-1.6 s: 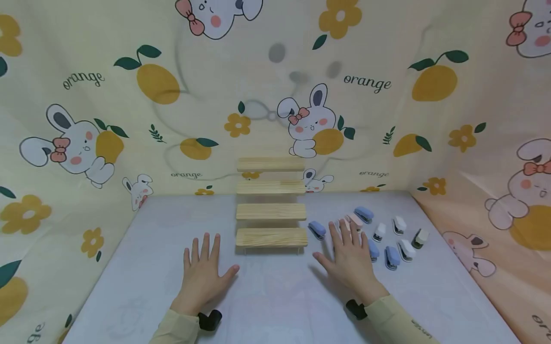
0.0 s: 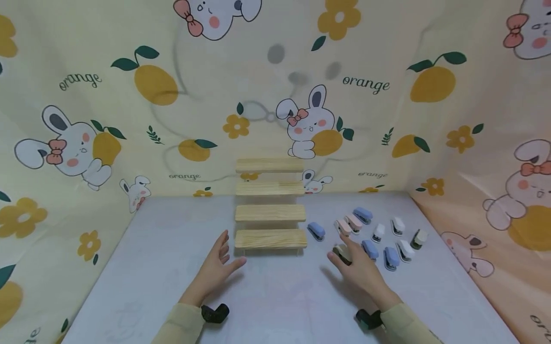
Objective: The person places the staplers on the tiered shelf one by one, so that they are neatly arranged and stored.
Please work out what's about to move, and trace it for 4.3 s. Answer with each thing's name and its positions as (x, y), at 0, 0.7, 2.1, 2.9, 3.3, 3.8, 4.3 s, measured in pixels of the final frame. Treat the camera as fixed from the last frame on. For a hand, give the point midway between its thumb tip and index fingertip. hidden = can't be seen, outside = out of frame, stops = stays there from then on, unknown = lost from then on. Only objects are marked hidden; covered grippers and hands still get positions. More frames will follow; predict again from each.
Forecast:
pale green mini stapler: (342, 253) (334, 256) (333, 256) (315, 221) (306, 208) (285, 188) (266, 169)
right hand: (340, 243) (338, 248) (338, 248) (318, 218) (308, 206) (288, 187) (270, 168)

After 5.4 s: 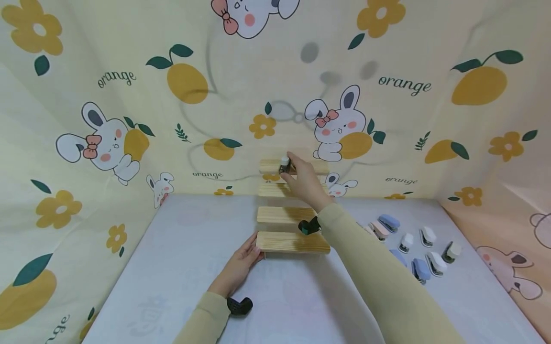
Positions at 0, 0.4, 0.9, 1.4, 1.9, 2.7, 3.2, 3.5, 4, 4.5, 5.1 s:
blue mini stapler: (341, 239) (341, 239) (341, 239) (341, 239) (341, 239) (339, 238) (340, 236) (340, 236) (340, 235) (346, 226) (343, 202)
right hand: (289, 162) (284, 161) (285, 163) (320, 183) (344, 209) (348, 226) (346, 235) (347, 236) (347, 237) (352, 228) (349, 205)

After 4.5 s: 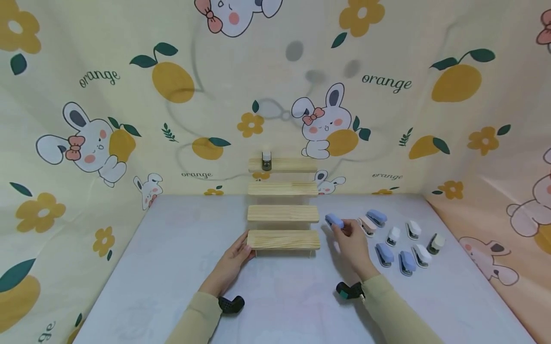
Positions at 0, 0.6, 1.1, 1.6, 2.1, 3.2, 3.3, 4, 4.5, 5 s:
blue mini stapler: (334, 222) (330, 198) (307, 172) (293, 158) (290, 158) stops
right hand: (341, 223) (337, 201) (314, 175) (299, 160) (296, 160) (291, 161) (291, 161) (292, 160) (316, 182) (344, 208)

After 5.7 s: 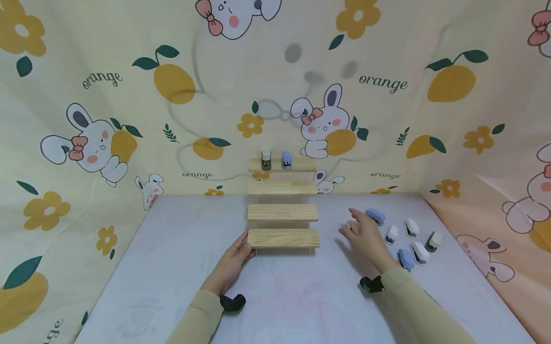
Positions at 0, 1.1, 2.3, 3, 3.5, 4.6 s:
pink mini stapler: (353, 226) (354, 228) (346, 229) (341, 203) (327, 183) (308, 163)
right hand: (349, 217) (354, 224) (349, 227) (344, 201) (329, 182) (310, 163)

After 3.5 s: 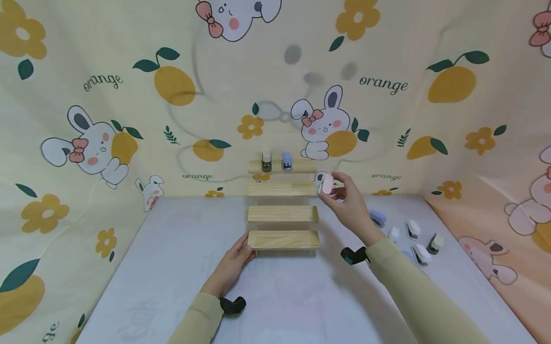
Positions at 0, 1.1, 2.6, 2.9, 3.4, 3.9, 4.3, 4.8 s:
pink mini stapler: (327, 184) (308, 165) stops
right hand: (330, 184) (310, 165) (326, 181) (342, 201) (369, 229) (381, 242) (382, 246) (379, 252)

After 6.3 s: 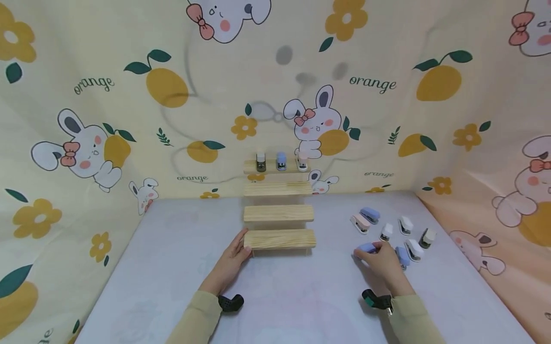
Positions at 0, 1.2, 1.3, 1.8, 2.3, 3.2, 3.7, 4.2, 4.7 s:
blue mini stapler: (366, 249) (334, 222) (327, 221) (299, 205) (277, 187) (267, 186) (267, 187) (264, 187) (261, 185)
right hand: (370, 249) (336, 221) (330, 219) (302, 204) (281, 186) (271, 186) (273, 188) (269, 190) (267, 189)

